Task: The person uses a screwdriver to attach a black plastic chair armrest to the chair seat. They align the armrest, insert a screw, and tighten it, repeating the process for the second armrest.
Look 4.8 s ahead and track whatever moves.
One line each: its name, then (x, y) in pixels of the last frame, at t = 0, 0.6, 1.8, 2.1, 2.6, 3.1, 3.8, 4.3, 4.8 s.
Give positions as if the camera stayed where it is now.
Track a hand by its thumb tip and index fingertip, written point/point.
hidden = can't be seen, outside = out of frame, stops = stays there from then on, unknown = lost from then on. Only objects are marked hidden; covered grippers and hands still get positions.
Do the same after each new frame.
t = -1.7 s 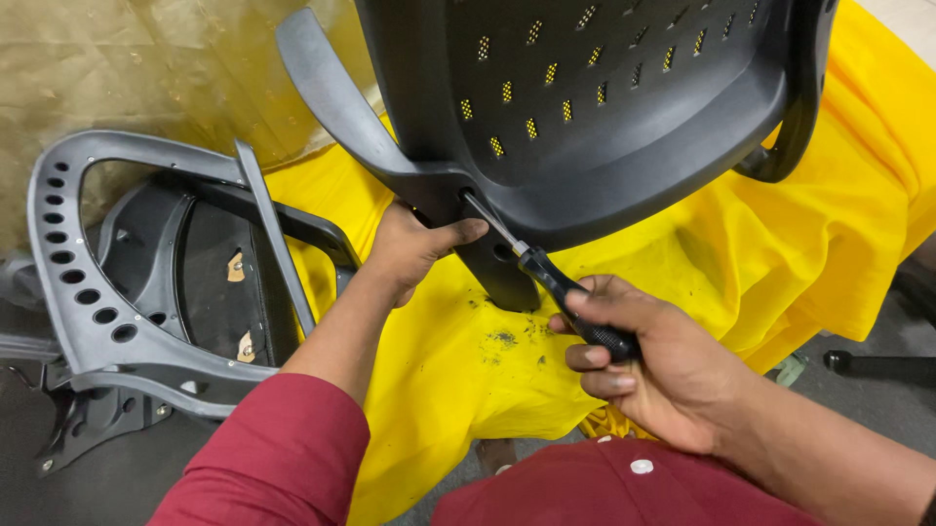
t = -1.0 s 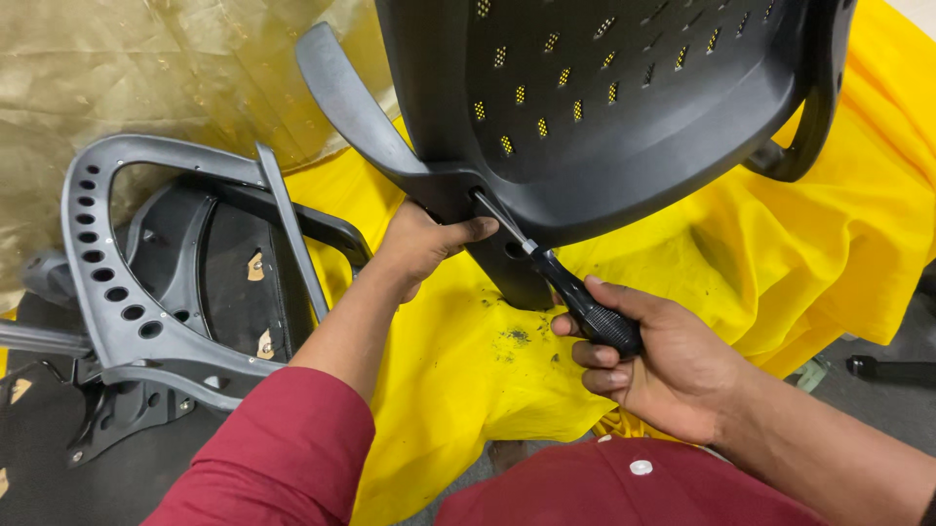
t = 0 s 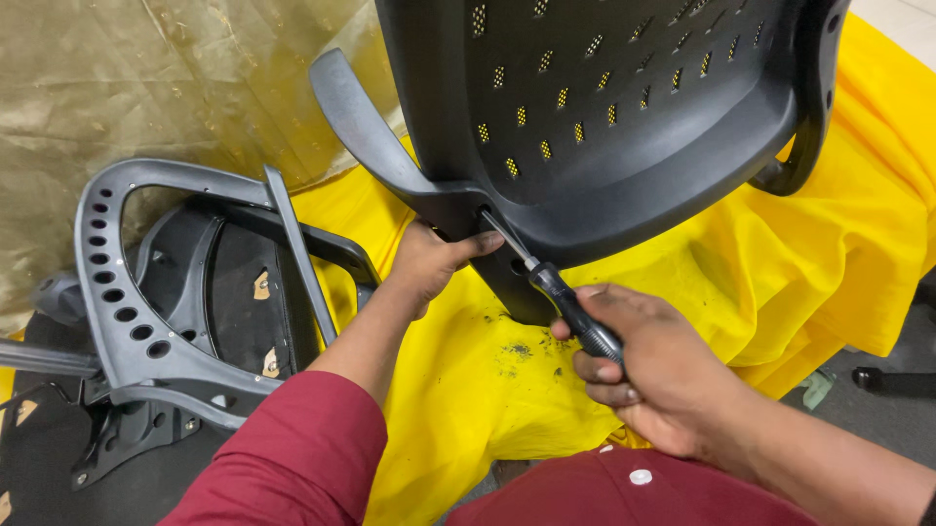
black-handled screwdriver: (556, 289) (582, 289) (570, 277) (575, 267) (579, 261) (573, 271) stops
black plastic chair armrest: (434, 200) (441, 195) (435, 188) (436, 186) stops
right hand: (586, 300)/(574, 311) (605, 343)/(606, 322) (617, 303)/(589, 306) (609, 303)/(597, 293) (614, 301)/(623, 292) (613, 274)/(588, 301) (629, 286)/(596, 289) (594, 303)/(603, 285) (598, 309)/(603, 281)

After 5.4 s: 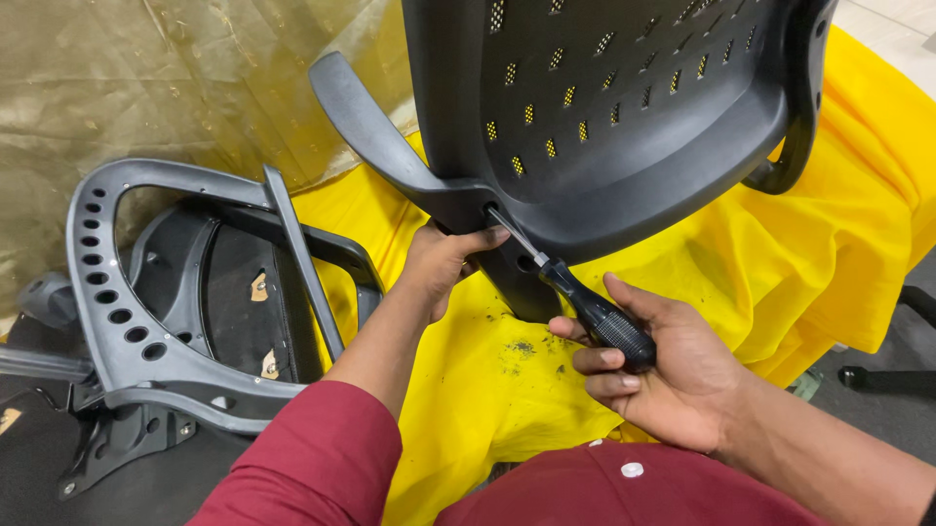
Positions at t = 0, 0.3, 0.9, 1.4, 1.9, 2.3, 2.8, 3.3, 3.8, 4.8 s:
left hand: (504, 236)/(489, 217) (508, 240)/(493, 221) (503, 235)/(495, 223) (501, 229)/(486, 215) (499, 226)/(486, 216) (499, 229)/(486, 218) (500, 230)/(486, 218) (499, 232)/(485, 218) (492, 232)/(480, 223) (503, 230)/(470, 217)
right hand: (615, 284)/(583, 311) (589, 310)/(579, 307) (606, 281)/(589, 303) (593, 312)/(587, 295) (607, 283)/(595, 280) (587, 305)/(575, 294) (600, 304)/(591, 305) (609, 268)/(584, 296) (609, 289)/(593, 280) (603, 303)/(588, 304)

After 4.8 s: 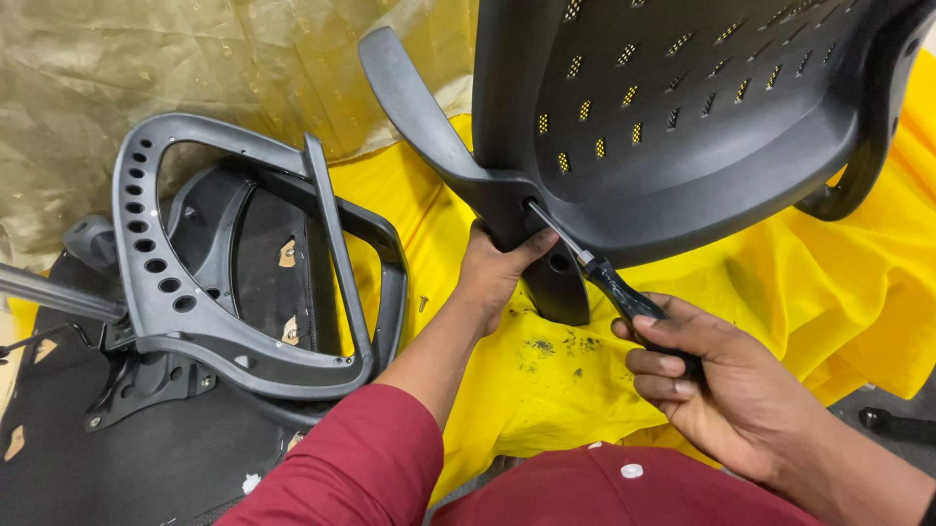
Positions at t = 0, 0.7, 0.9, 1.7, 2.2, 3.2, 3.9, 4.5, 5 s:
left hand: (553, 233)/(517, 216) (553, 244)/(539, 231) (552, 244)/(540, 233) (548, 242)/(537, 230) (554, 244)/(542, 234) (553, 240)/(540, 231) (550, 239)/(537, 232) (546, 237)/(534, 228) (550, 236)/(530, 227)
right hand: (650, 321)/(633, 320) (646, 300)/(627, 333) (633, 329)/(622, 338) (654, 296)/(618, 316) (628, 330)/(636, 320) (632, 323)/(636, 308) (631, 331)/(632, 315) (652, 289)/(608, 311) (618, 324)/(623, 310)

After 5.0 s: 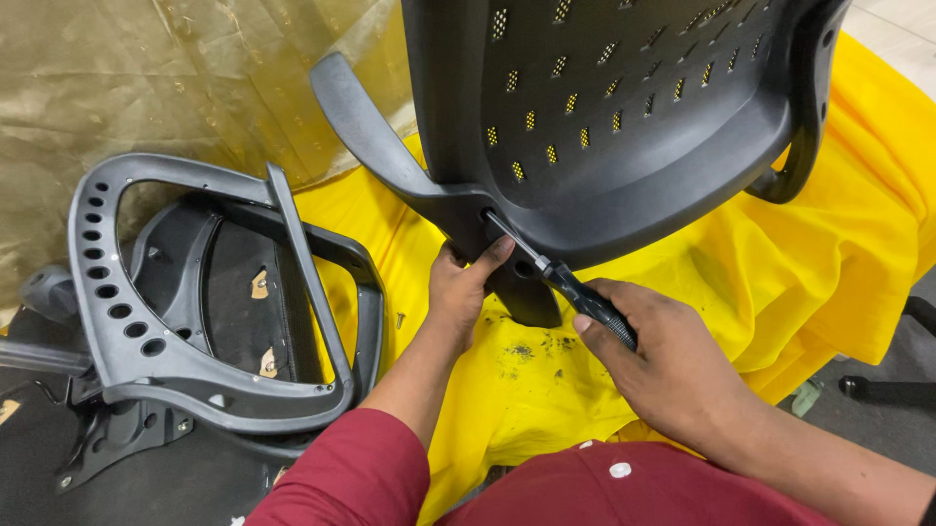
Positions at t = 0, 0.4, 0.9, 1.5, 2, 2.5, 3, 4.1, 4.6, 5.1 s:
black-handled screwdriver: (565, 282) (564, 289) (560, 289) (563, 293) (554, 294) (554, 291) (580, 315) (677, 300) (763, 262) (849, 222)
black plastic chair armrest: (439, 200) (434, 202) (436, 201) (434, 205) (435, 203) (431, 200) (433, 197) (422, 207) (457, 167) (457, 167)
left hand: (508, 243)/(490, 235) (503, 244)/(492, 235) (503, 242)/(490, 235) (504, 247)/(493, 241) (505, 246)/(492, 241) (502, 243)/(492, 243) (502, 249)/(493, 239) (480, 243)/(471, 241) (533, 264)/(487, 251) (706, 237)/(691, 219)
right hand: (581, 324)/(586, 308) (604, 286)/(566, 308) (578, 324)/(572, 299) (603, 296)/(573, 319) (579, 314)/(572, 315) (579, 315)/(569, 311) (602, 350)/(599, 338) (693, 345)/(697, 324) (751, 299)/(746, 288) (829, 261)/(826, 250)

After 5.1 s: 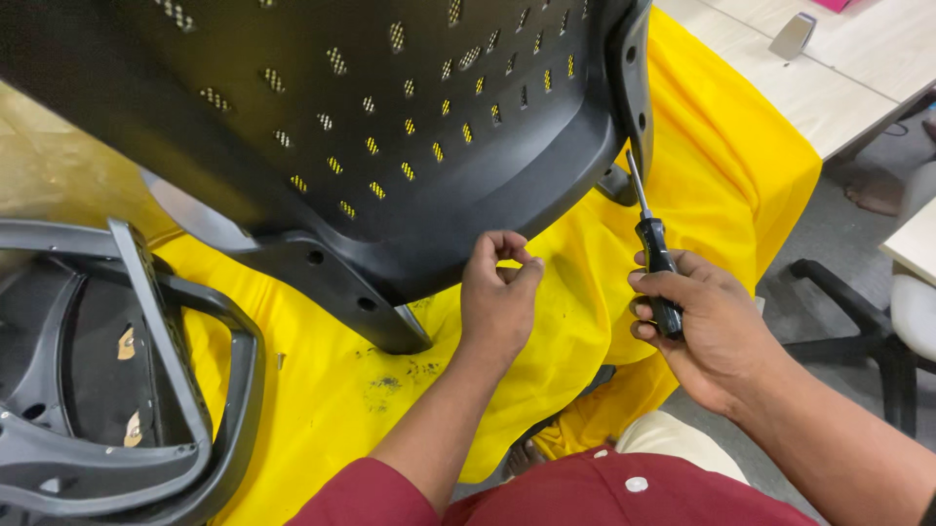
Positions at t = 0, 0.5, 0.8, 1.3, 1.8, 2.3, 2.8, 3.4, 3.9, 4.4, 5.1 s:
black-handled screwdriver: (652, 243) (744, 138) (742, 81) outside (657, 43) (660, 60) (651, 55) (639, 43) (653, 46) (686, 107) (677, 126)
black plastic chair armrest: (630, 58) (630, 58) (630, 58) (630, 58) (621, 39) (612, 48) (612, 36) (623, 77) (627, 66) (615, 66) (618, 62)
left hand: (537, 268)/(524, 251) (639, 159)/(621, 155) (631, 83)/(616, 103) (669, 76)/(658, 105) (660, 44)/(630, 56) (667, 41)/(628, 37) outside (638, 12)/(624, 0) (623, 44)/(610, 10) (615, 30)/(605, 9) (616, 21)/(607, 6)
right hand: (637, 283)/(640, 270) (724, 173)/(729, 168) (752, 116)/(743, 114) (687, 3)/(677, 20) (654, 5)/(609, 36) (646, 12)/(602, 51) (642, 8)/(600, 39) (632, 32)/(598, 48) (633, 48)/(621, 71) (692, 125)/(676, 136) (690, 145)/(676, 154)

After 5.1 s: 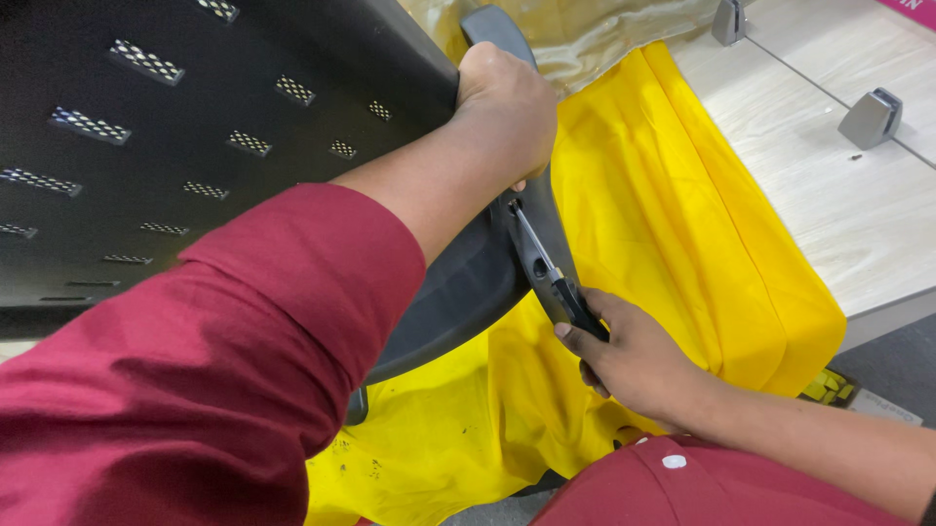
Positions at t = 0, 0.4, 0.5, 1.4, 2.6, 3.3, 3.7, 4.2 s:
black-handled screwdriver: (565, 292) (557, 292) (556, 291) (546, 297) (552, 294) (553, 292) (549, 296) (542, 292)
black plastic chair armrest: (532, 193) (533, 196) (533, 194) (532, 187) (527, 186) (529, 181) (518, 181) (514, 180)
left hand: (517, 157)/(518, 131) (517, 156)/(519, 127) (516, 161)/(520, 127) (516, 149)/(517, 127) (512, 176)/(520, 128) (533, 181)/(532, 138) (524, 182)/(521, 142) (519, 178)/(518, 142)
right hand: (556, 329)/(566, 318) (564, 297)/(569, 302) (569, 288)/(564, 299) (563, 309)/(551, 311) (562, 317)/(557, 317) (546, 322)/(563, 305) (560, 325)/(564, 317) (564, 301)/(549, 315)

